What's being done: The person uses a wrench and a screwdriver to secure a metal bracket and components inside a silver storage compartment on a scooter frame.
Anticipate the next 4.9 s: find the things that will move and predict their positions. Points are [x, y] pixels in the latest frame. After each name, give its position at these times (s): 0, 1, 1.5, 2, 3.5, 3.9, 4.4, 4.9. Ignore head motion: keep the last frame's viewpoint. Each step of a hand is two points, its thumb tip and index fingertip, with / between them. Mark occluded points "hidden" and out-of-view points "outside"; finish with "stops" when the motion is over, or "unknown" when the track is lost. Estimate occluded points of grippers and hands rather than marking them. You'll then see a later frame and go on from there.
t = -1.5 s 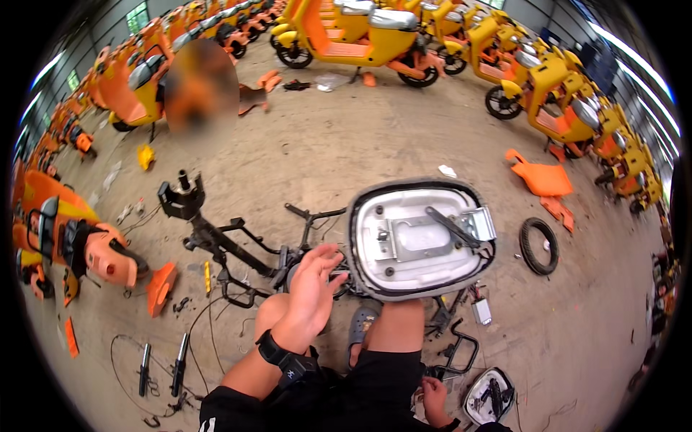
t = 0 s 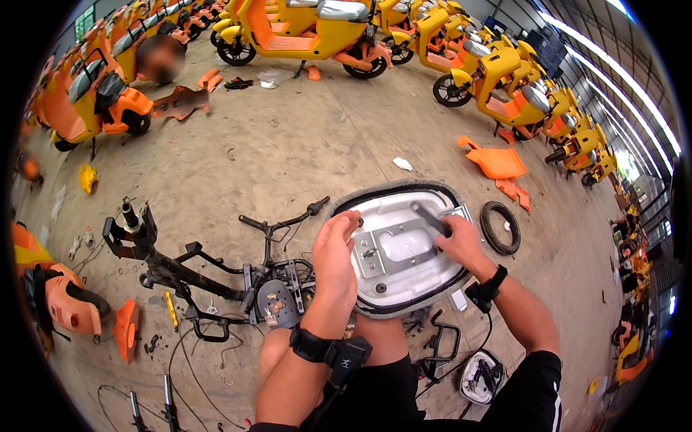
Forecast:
black adjustable wrench: [435, 222] [406, 256] [404, 285] [408, 277] [411, 259] [411, 263] [409, 275] [408, 266]
left hand: [341, 217]/[353, 211] [322, 236]/[311, 227] [354, 254]/[339, 257] [348, 252]/[337, 257] [350, 258]/[341, 254] [346, 255]/[349, 251] [348, 257]/[337, 254] [346, 258]/[341, 255]
right hand: [440, 234]/[441, 223] [422, 220]/[407, 253] [431, 254]/[407, 279] [416, 243]/[402, 271] [427, 227]/[420, 257] [460, 226]/[449, 227] [486, 244]/[468, 270] [473, 226]/[466, 261]

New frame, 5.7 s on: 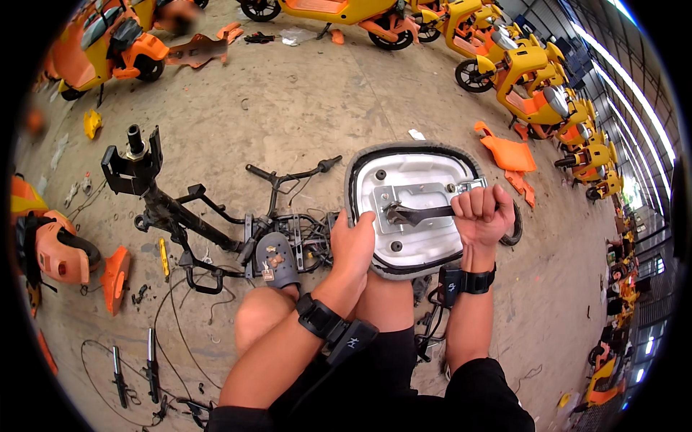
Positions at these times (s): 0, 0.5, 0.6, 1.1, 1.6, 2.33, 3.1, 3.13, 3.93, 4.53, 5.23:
black adjustable wrench: [441, 212] [434, 205] [435, 200] [444, 204] [444, 209] [447, 209] [448, 224] [448, 225] [452, 220] [447, 222] [445, 228]
left hand: [369, 214]/[351, 212] [370, 212]/[352, 210] [369, 211]/[355, 209] [370, 210]/[363, 206] [372, 213]/[361, 207] [373, 214]/[364, 205] [376, 214]/[355, 207] stops
right hand: [500, 185]/[491, 220] [484, 172]/[482, 206] [486, 162]/[477, 197] [503, 155]/[495, 182] [505, 161]/[501, 189] [515, 173]/[507, 198] [521, 186]/[509, 209] [522, 188]/[509, 212] [526, 199]/[510, 222] [482, 202]/[463, 219] [477, 207]/[456, 233]

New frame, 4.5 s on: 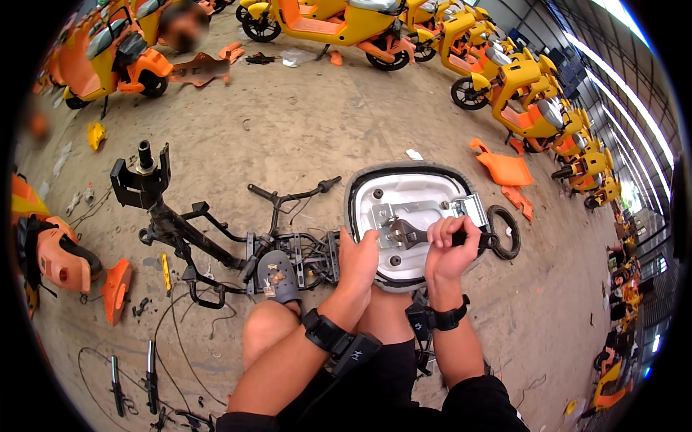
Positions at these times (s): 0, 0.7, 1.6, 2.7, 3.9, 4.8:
black adjustable wrench: [441, 237] [439, 242] [430, 240] [430, 221] [422, 206] [430, 226]
left hand: [373, 232]/[351, 226] [372, 233]/[354, 226] [369, 234]/[360, 227] [467, 214]/[463, 207] [448, 178]/[415, 209] [462, 225]/[426, 235]
right hand: [474, 216]/[457, 233] [469, 221]/[450, 247] [438, 221]/[430, 250] [409, 215]/[416, 204] [458, 214]/[476, 191] [456, 212]/[474, 191]

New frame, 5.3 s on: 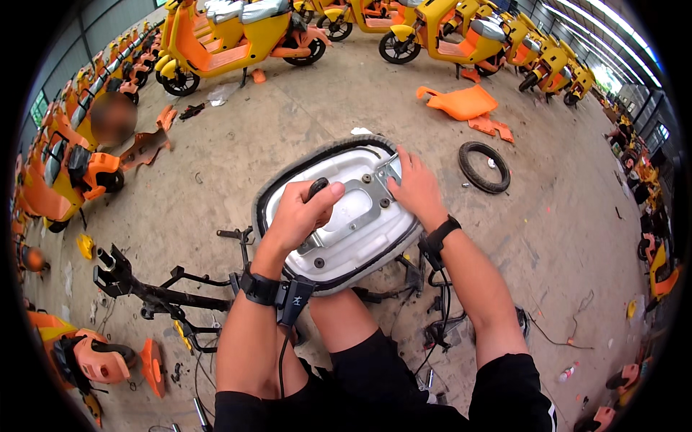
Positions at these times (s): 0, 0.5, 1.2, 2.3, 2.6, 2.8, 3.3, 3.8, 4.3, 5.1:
black adjustable wrench: [309, 211] [289, 216] [281, 208] [260, 210] [266, 212] [265, 214] [272, 210] [280, 210] [292, 212] [274, 280]
left hand: [333, 184]/[316, 214] [275, 147]/[285, 195] [272, 141]/[278, 177] [265, 137]/[270, 176] [275, 145]/[270, 182] [275, 149]/[268, 185] [280, 149]/[275, 180] [290, 153]/[281, 184] [298, 138]/[297, 182] [207, 224]/[229, 272]

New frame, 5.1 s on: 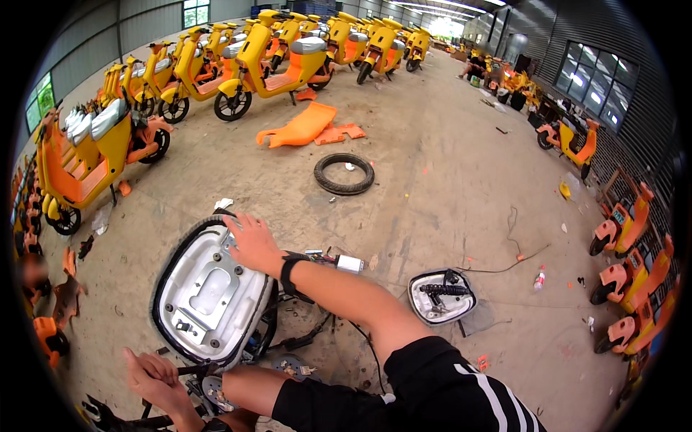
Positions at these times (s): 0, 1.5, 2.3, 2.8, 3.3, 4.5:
black adjustable wrench: [186, 372] [413, 351] [385, 359] [385, 359] [385, 359] hidden
left hand: [120, 351]/[152, 379] [159, 354]/[167, 352] [137, 375]/[141, 370] [141, 378]/[146, 375] [199, 364]/[207, 346] [131, 409]/[132, 396]
right hand: [234, 247]/[229, 217] [414, 368]/[419, 369] [399, 376]/[397, 375] [381, 372]/[380, 371] [369, 372]/[367, 371] [339, 334]/[346, 339]

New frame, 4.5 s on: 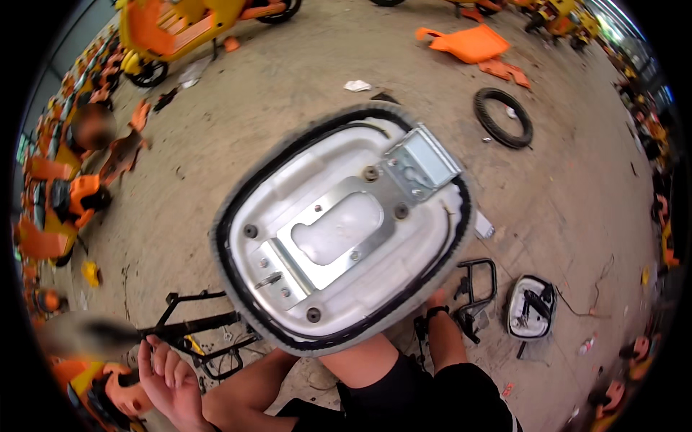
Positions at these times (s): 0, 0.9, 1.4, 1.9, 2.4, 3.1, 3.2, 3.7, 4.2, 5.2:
scooter seat with white underside and metal bracket: [341, 228] [341, 228] [341, 228] [341, 228] [341, 228] [368, 224] [315, 234] [348, 221] [347, 215] [363, 205]
small silver wrench: hidden hidden hidden hidden hidden hidden hidden hidden [406, 328] [323, 265]
left hand: [143, 344]/[151, 333] [347, 405]/[391, 352] [329, 384]/[347, 355] [310, 376]/[332, 359] [264, 313]/[275, 298] [263, 292]/[245, 260] [253, 300]/[231, 271] [250, 310]/[233, 275] [246, 258]/[249, 246] [261, 254]/[277, 249]
right hand: [423, 287]/[425, 295] [414, 333]/[414, 330] [417, 322]/[420, 321] [422, 311]/[424, 311] [421, 316]/[428, 313] [423, 314]/[422, 307] [413, 314]/[414, 305] [463, 337]/[457, 328] [430, 344]/[412, 317] [344, 270]/[328, 258]

